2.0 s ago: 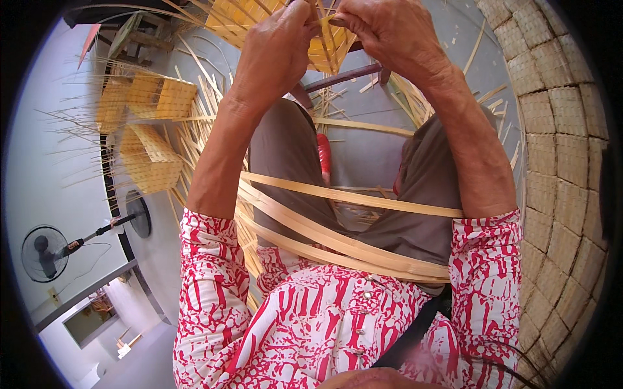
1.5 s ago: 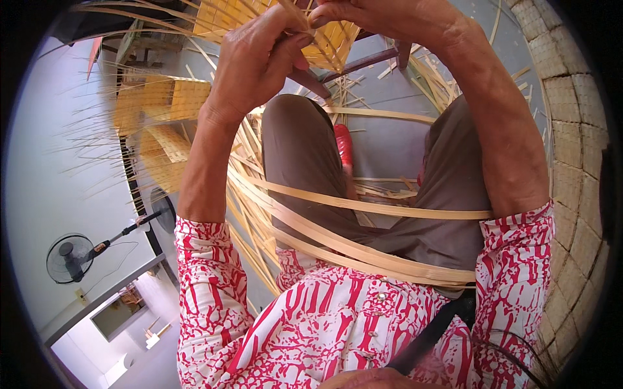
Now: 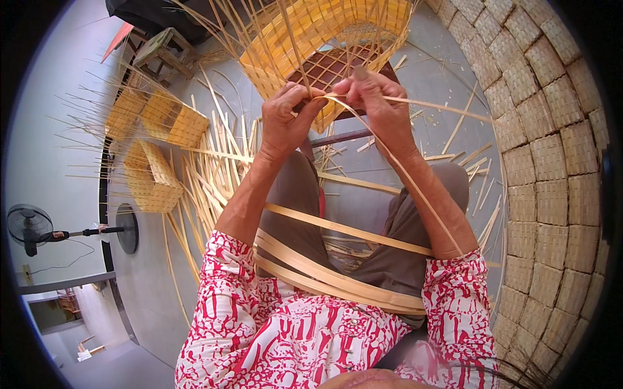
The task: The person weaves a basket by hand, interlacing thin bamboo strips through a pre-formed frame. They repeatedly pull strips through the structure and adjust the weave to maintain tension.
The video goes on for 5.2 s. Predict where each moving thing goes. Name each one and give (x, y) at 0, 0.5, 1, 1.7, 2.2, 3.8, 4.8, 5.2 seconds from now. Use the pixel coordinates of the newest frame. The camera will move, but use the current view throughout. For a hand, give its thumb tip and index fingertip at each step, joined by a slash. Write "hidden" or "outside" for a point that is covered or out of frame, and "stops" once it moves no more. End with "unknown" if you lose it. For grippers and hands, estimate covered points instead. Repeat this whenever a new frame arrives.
yellow woven bamboo basket: (321, 49) (324, 51) (332, 55) (335, 78) (332, 70) (333, 66) (337, 46) (334, 49)
thin bamboo weaving strip: (370, 126) (392, 113) (380, 99) (367, 87) (361, 80) (382, 79) (372, 96) (396, 69)
left hand: (323, 101)/(320, 94) (321, 96)/(316, 94) (317, 97)/(309, 97) (268, 109)/(266, 109) (261, 106)/(253, 90) (296, 87)/(295, 79) (342, 79)/(341, 75) (337, 64)/(341, 55)
right hand: (353, 77)/(343, 85) (389, 60)/(377, 69) (402, 82)/(382, 82) (398, 84)/(396, 83) (395, 83)/(394, 81) (388, 82)/(387, 79) (368, 65)/(362, 66) (366, 79)/(371, 67)

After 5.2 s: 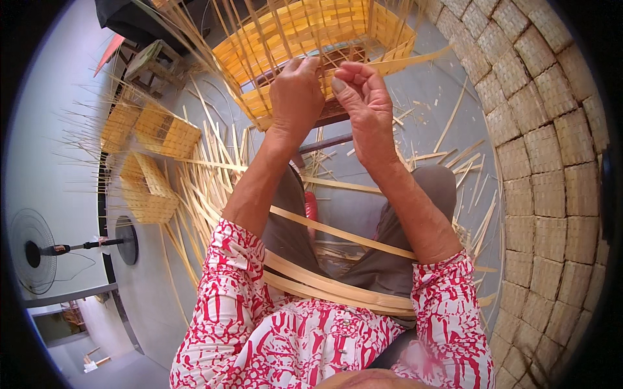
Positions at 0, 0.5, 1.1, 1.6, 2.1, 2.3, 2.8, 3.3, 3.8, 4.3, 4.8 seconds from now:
yellow woven bamboo basket: (311, 53) (315, 54) (318, 45) (309, 38) (304, 61) (302, 60) (296, 57) (299, 59) (301, 62) (294, 60) (301, 71)
thin bamboo weaving strip: (375, 68) (403, 60) (389, 95) (398, 38) (389, 87) (394, 87) (390, 109) (414, 128) (444, 98) (395, 65) (371, 99)
left hand: (317, 68)/(319, 59) (350, 75)/(358, 57) (350, 75)/(349, 66) (344, 54)/(344, 53) (291, 88)/(286, 82) (339, 90)/(339, 78) (350, 80)/(348, 74) (351, 87)/(348, 81) (348, 77)/(345, 73) (334, 68)/(345, 66) (301, 81)/(305, 73)
right hand: (344, 80)/(348, 68) (408, 73)/(406, 63) (364, 61)/(358, 37) (386, 68)/(377, 58) (409, 88)/(403, 78) (421, 88)/(414, 82) (358, 76)/(365, 40) (408, 59)/(416, 34) (434, 60)/(423, 60) (402, 75)/(433, 45) (381, 100)/(375, 96)

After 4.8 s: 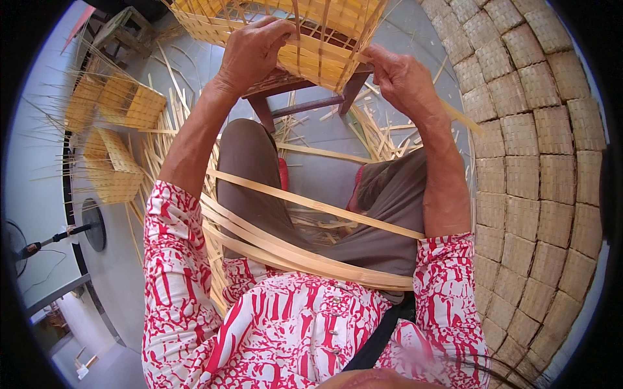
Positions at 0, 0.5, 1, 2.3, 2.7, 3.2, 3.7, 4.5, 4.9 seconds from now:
yellow woven bamboo basket: (287, 24) (295, 32) (316, 64) (294, 18) (293, 12) (297, 15) (299, 10) (300, 17) (298, 32)
thin bamboo weaving strip: (362, 58) (340, 64) (337, 77) (345, 38) (340, 65) (363, 83) (381, 82) (353, 27) (324, 45)
left hand: (286, 35)/(292, 27) (321, 63)/(324, 54) (314, 83)/(322, 78) (277, 60)/(274, 57) (283, 57)/(277, 55) (288, 57)/(281, 55) (284, 59)/(281, 55) (271, 48)/(267, 48) (240, 46)/(239, 43)
right hand: (372, 61)/(365, 57) (342, 68)/(339, 61) (342, 72)/(364, 74) (353, 46)/(342, 44) (314, 32)/(305, 13) (357, 14)/(354, 6) (405, 13)/(396, 2) (400, 17)/outside (364, 53)/(364, 50)

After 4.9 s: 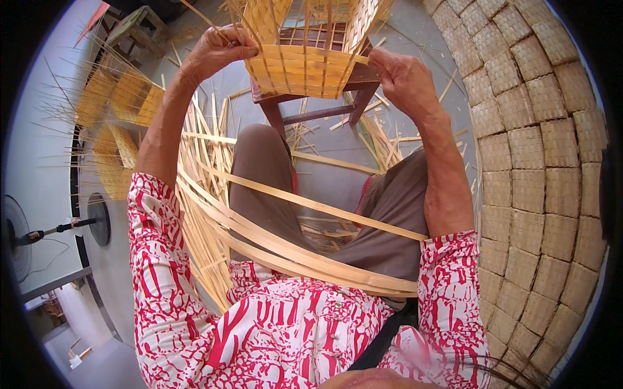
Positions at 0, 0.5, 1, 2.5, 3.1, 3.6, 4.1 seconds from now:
yellow woven bamboo basket: (311, 41) (309, 34) (294, 35) (306, 77) (300, 42) (334, 14) (346, 5)
thin bamboo weaving strip: (336, 55) (333, 56) (333, 61) (319, 82) (320, 56) (328, 39) (334, 40)
left hand: (255, 52)/(254, 50) (225, 59)/(224, 54) (327, 60)/(331, 48) (302, 80)/(312, 63) (304, 68)/(305, 55) (300, 46)/(298, 44) (310, 41)/(309, 35)
right hand: (375, 64)/(375, 61) (377, 67)/(369, 63) (353, 71)/(349, 66) (335, 75)/(359, 76) (343, 52)/(349, 49) (354, 45)/(346, 41) (346, 27)/(335, 9)

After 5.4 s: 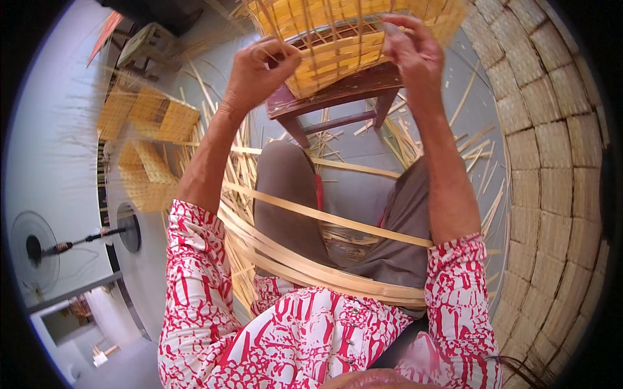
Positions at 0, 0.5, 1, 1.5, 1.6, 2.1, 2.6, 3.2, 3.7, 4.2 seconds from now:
yellow woven bamboo basket: (350, 34) (345, 36) (353, 41) (365, 59) (378, 57) (335, 49) stops
thin bamboo weaving strip: (336, 46) (309, 55) (322, 58) hidden hidden hidden hidden hidden hidden hidden
long flat bamboo strip: hidden hidden hidden (312, 252) (312, 252) (316, 239) (244, 184) (375, 186) (409, 103) (441, 108)
left hand: (295, 58)/(293, 57) (266, 67)/(262, 48) (278, 54)/(279, 48) (229, 105)/(230, 96) (227, 145)/(227, 137) (268, 216)/(269, 205) (296, 225)/(297, 202) (270, 187)/(267, 160) (209, 115)/(203, 117) (207, 117)/(201, 121)
right hand: (389, 28)/(387, 21) (402, 54)/(404, 53) (404, 52)/(403, 65) (386, 71)/(384, 48) (387, 80)/(390, 51) (373, 204)/(367, 193) (392, 244)/(393, 241) (509, 233)/(507, 231) (483, 140)/(498, 137) (458, 123)/(467, 118)

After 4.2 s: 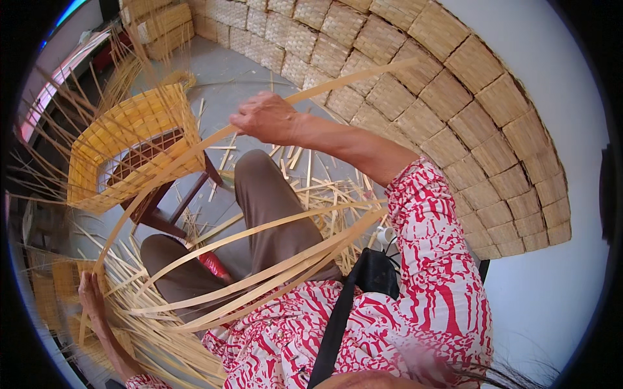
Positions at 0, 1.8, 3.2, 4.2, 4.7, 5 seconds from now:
yellow woven bamboo basket: (134, 148) (125, 157) (106, 169) (125, 154) (146, 147) (140, 160)
long flat bamboo strip: (219, 136) (137, 174) (146, 136) (148, 148) (154, 147) (134, 168)
left hand: (92, 274)/(91, 281) (94, 135)/(98, 137) (136, 194)/(135, 172) (100, 185)/(95, 176) (98, 191)/(94, 182) (90, 194)/(87, 186)
right hand: (240, 134)/(244, 123) (186, 147)/(183, 145) (229, 108)/(219, 112) (203, 126)/(197, 126) (195, 133)/(192, 133) (165, 151)/(168, 146)

